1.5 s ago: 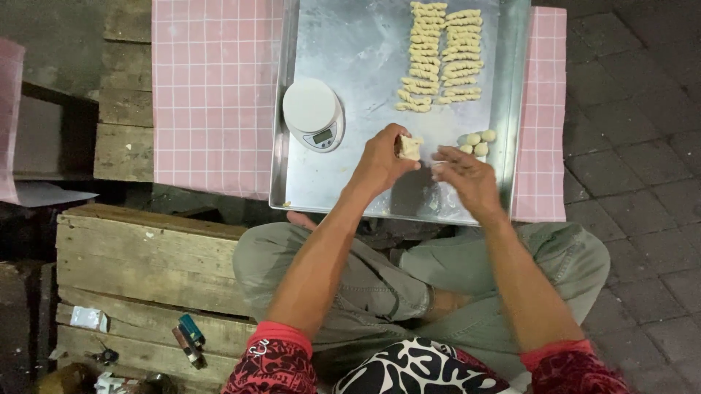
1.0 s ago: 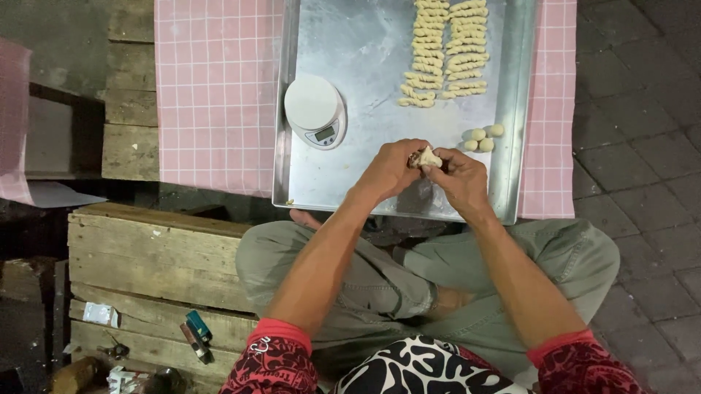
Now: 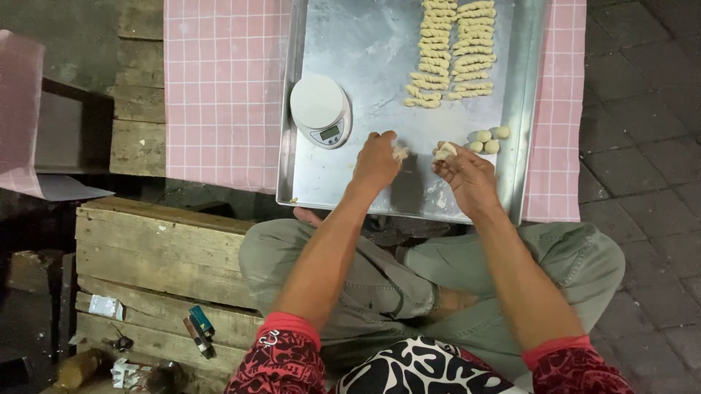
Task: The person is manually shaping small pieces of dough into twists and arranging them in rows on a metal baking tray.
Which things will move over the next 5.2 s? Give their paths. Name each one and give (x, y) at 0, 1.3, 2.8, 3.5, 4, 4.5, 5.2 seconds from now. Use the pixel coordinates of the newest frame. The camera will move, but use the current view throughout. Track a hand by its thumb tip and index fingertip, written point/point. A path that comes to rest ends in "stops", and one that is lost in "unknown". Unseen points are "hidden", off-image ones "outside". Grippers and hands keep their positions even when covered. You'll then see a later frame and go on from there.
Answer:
small piece of dough: (445, 151) (422, 161) (446, 165) (442, 168) (449, 161) (442, 163) (434, 166)
left hand: (395, 158)/(392, 136) (414, 164)/(420, 155) (441, 160)/(437, 161) (438, 159)/(434, 166) (438, 155)/(436, 154) (440, 161)/(435, 153) (438, 167)/(430, 163)
right hand: (446, 155)/(443, 143) (439, 169)/(435, 157) (448, 170)/(452, 150) (439, 174)/(442, 155) (452, 168)/(456, 150) (442, 169)/(445, 155) (433, 173)/(437, 156)

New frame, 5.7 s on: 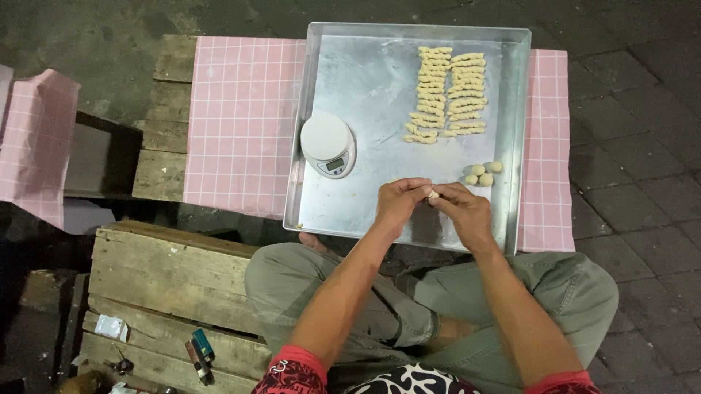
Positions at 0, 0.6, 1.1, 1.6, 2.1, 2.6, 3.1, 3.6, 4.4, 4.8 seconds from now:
small piece of dough: (433, 195) (427, 190) (437, 192) (428, 203) (483, 178) (475, 181) stops
left hand: (429, 188)/(428, 182) (427, 192)/(423, 183) (437, 192)/(431, 196) (424, 203)/(407, 181) (379, 156)/(371, 143) (376, 148)/(373, 138) (379, 148)/(376, 140) (380, 150)/(377, 142) stops
right hand: (429, 200)/(433, 185) (428, 205)/(435, 183) (434, 200)/(440, 189) (425, 214)/(424, 195) (480, 180)/(480, 182) (473, 181)/(470, 177) (466, 185)/(467, 180) (469, 184)/(467, 182) (470, 181)/(471, 176) (477, 176)/(469, 183)

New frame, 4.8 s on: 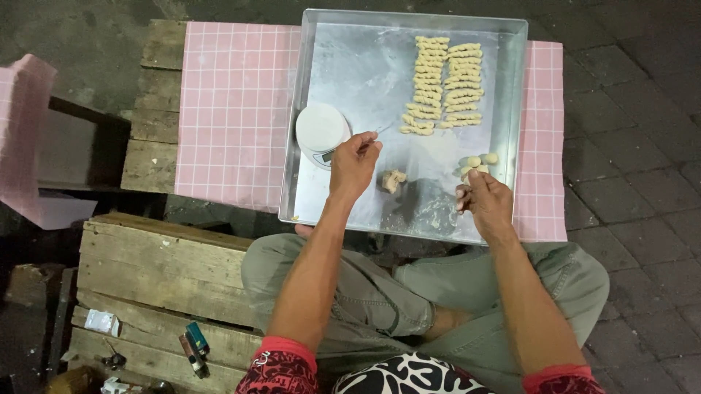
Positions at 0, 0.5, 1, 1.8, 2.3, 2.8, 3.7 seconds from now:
small piece of dough: (468, 178) (467, 180) (450, 182) hidden hidden hidden (471, 177)
left hand: (379, 146)/(375, 137) (424, 172)/(420, 166) (443, 171)/(434, 179) (446, 178)/(462, 197) (438, 177)/(446, 177) (430, 170)/(435, 171) (435, 175)/(423, 165)
right hand: (473, 170)/(465, 177) (459, 178)/(460, 173) (443, 180)/(445, 174) (444, 184)/(476, 141) (418, 203)/(429, 144) (432, 194)/(437, 163) (467, 175)/(469, 166)

